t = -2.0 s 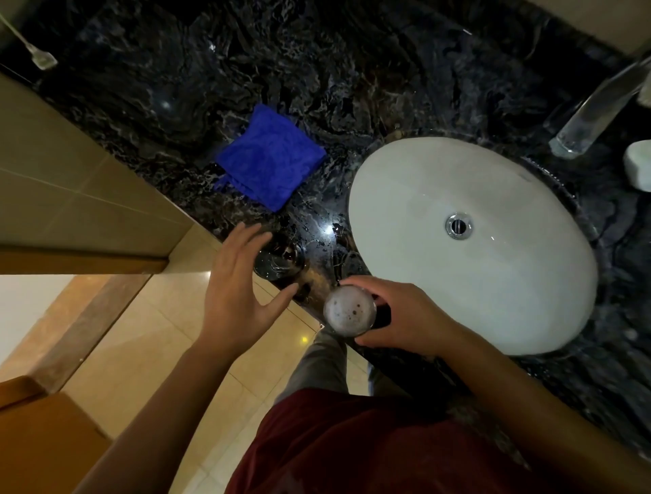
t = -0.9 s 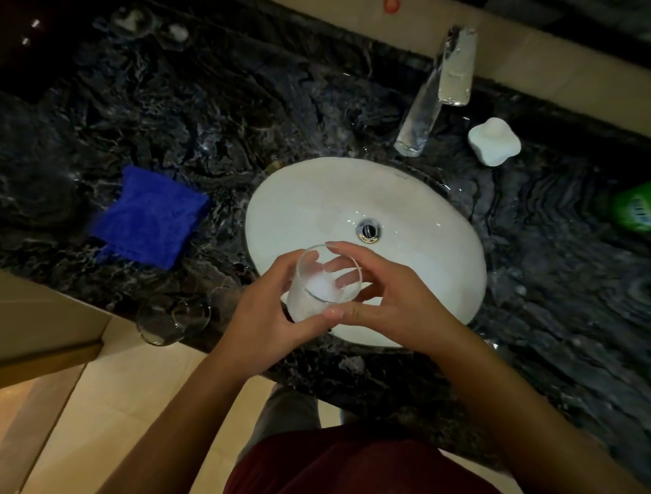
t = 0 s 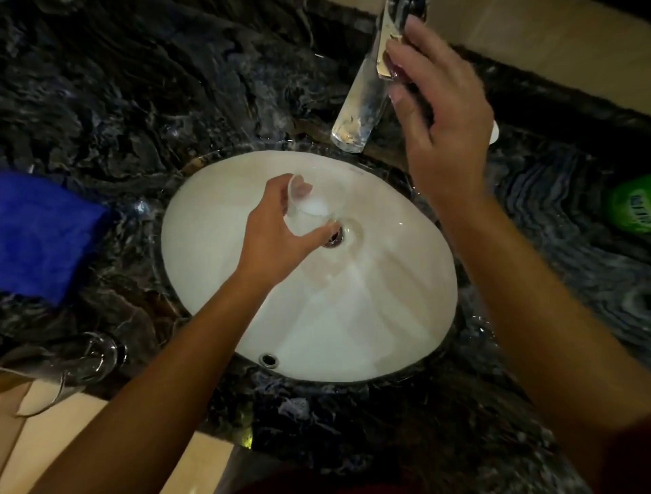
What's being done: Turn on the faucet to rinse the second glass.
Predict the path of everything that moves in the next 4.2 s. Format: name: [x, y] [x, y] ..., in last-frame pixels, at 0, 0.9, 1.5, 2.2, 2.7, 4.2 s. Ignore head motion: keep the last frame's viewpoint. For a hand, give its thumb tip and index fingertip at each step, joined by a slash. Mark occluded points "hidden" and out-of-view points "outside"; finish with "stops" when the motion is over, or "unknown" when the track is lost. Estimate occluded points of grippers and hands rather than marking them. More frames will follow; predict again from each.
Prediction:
clear drinking glass: [312, 207] [333, 196] [328, 203] [329, 200] [331, 207] [323, 195]
chrome faucet lever: [392, 41] [403, 4] [402, 17] hidden hidden hidden
left hand: [339, 227]/[302, 181] [350, 215]/[321, 179] [339, 216]/[321, 183] [332, 160]/[341, 178] [332, 169]/[330, 196] [300, 174]/[313, 182]
right hand: [403, 83]/[402, 43] [410, 29]/outside [353, 208]/[342, 205] [341, 173]/[326, 186] [339, 182]/[341, 190] [339, 170]/[332, 173]

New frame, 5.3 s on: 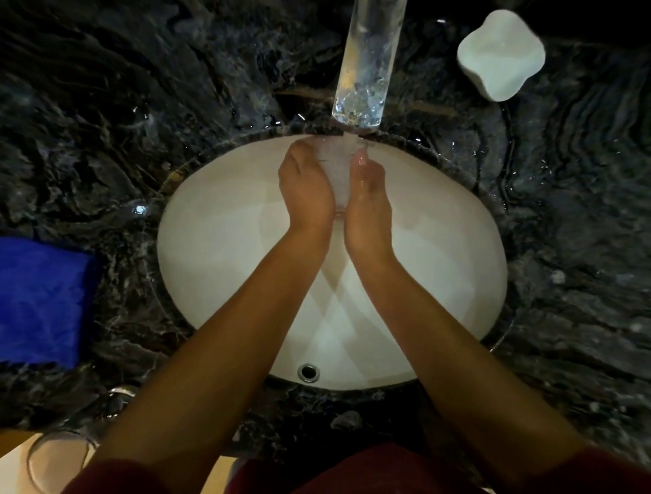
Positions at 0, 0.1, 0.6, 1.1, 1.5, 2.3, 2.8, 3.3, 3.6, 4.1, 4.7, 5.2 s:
clear drinking glass: [337, 175] [340, 172] [351, 194] [355, 201] [352, 196] [355, 184] [350, 180] [342, 169] [334, 167] [346, 197] [331, 177] [336, 186]
left hand: [299, 156]/[329, 151] [306, 149]/[331, 152] [356, 146]/[355, 157] [366, 144]/[353, 150] [356, 154]/[351, 153] [360, 145]/[347, 137] [333, 137]/[348, 167] [320, 175]/[346, 192] [320, 165]/[349, 176] [331, 159]/[356, 175] [312, 167]/[330, 177] [316, 164]/[330, 179]
right hand: [366, 156]/[350, 164] [369, 148]/[345, 164] [347, 143]/[320, 194] [363, 149]/[335, 187] [354, 156]/[339, 181] [360, 146]/[324, 177] [331, 181]/[364, 142] [309, 162]/[354, 128] [303, 153]/[330, 135] [336, 155]/[334, 164] [349, 169]/[345, 172] [331, 172]/[343, 180]

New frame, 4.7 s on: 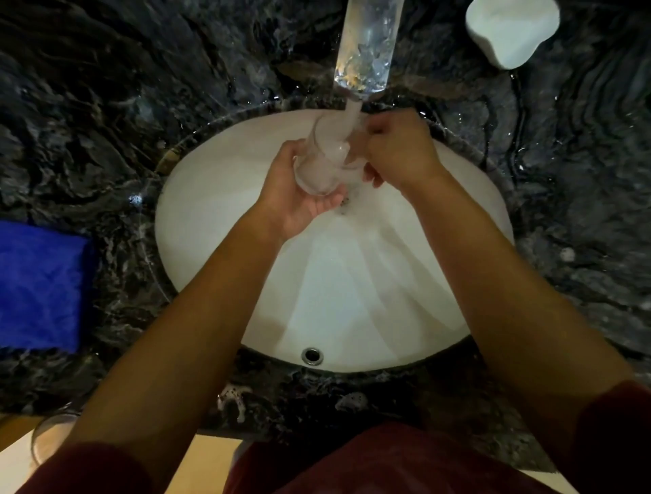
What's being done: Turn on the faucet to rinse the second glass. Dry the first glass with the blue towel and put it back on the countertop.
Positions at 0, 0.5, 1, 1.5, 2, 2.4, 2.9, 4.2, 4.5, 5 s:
clear drinking glass: [332, 155] [338, 165] [347, 171] [329, 156] [333, 180] [321, 201] [305, 219] outside outside outside
blue towel: [43, 286] [43, 286] [43, 286] [43, 286] [43, 286] [43, 286] [43, 286] [43, 286] [43, 286] [21, 289]
left hand: [312, 145]/[331, 156] [316, 141]/[331, 158] [321, 134]/[324, 137] [291, 117]/[308, 137] [329, 148]/[348, 181] [327, 152]/[333, 179] [326, 176]/[326, 196] outside outside outside
right hand: [351, 146]/[347, 149] [332, 151]/[344, 159] [325, 172]/[335, 178] [349, 117]/[330, 140] [360, 121]/[351, 178] [358, 152]/[347, 176] outside [268, 128]/outside [53, 252]/[22, 135] [27, 319]/outside

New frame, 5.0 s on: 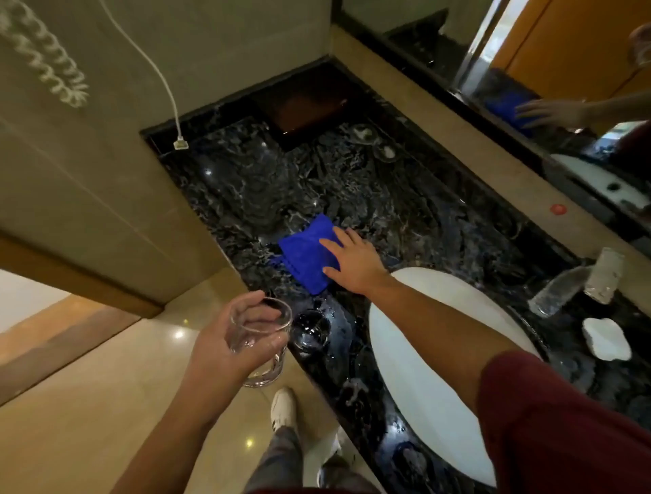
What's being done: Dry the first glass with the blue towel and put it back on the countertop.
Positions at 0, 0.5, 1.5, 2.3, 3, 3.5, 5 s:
clear drinking glass: [260, 340] [239, 318] [267, 326] [488, 361] [583, 403] [632, 419] outside
blue towel: [309, 253] [312, 254] [355, 229] [500, 367] [608, 420] outside outside
left hand: [285, 345]/[267, 298] [258, 318]/[246, 278] [281, 304]/[269, 281] [523, 319]/[476, 311] [569, 352]/[560, 382] [596, 357]/[636, 400] [620, 308]/outside
right hand: [325, 268]/[324, 238] [315, 252]/[332, 228] [358, 235]/[358, 223] [573, 386]/[502, 343] [619, 413]/[608, 391] outside outside

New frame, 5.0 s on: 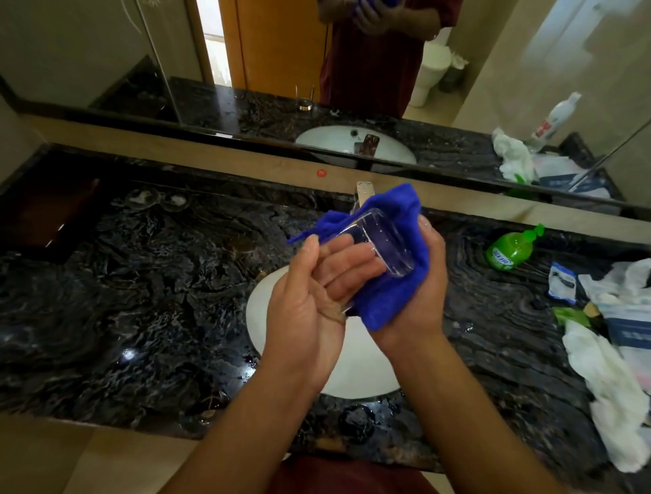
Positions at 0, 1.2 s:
clear drinking glass: [366, 257] [358, 309]
blue towel: [378, 253] [371, 280]
left hand: [319, 244]/[359, 249] [299, 244]/[355, 281]
right hand: [410, 214]/[367, 216] [336, 249]/[325, 265]

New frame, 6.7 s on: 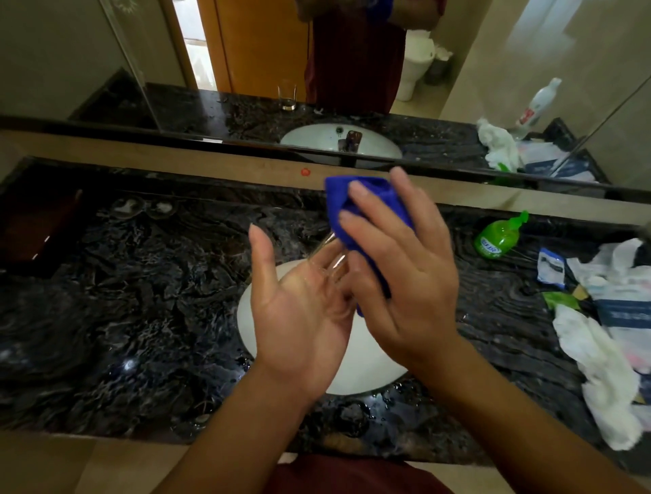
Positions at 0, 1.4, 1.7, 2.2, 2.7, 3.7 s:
clear drinking glass: [341, 257] [338, 250] [344, 242] [373, 207] [339, 202] [291, 235]
blue towel: [368, 226] [378, 281] [383, 276] [392, 254] [383, 242] [325, 217]
left hand: [264, 227]/[363, 229] [307, 172]/[329, 217] [312, 175]/[319, 187] [331, 208]/[340, 200] [291, 209]/[324, 193] [260, 215]/[318, 226]
right hand: [353, 250]/[350, 203] [362, 268]/[329, 209] [372, 277]/[350, 191] [373, 263]/[390, 192] [348, 264]/[379, 179] [327, 278]/[317, 210]

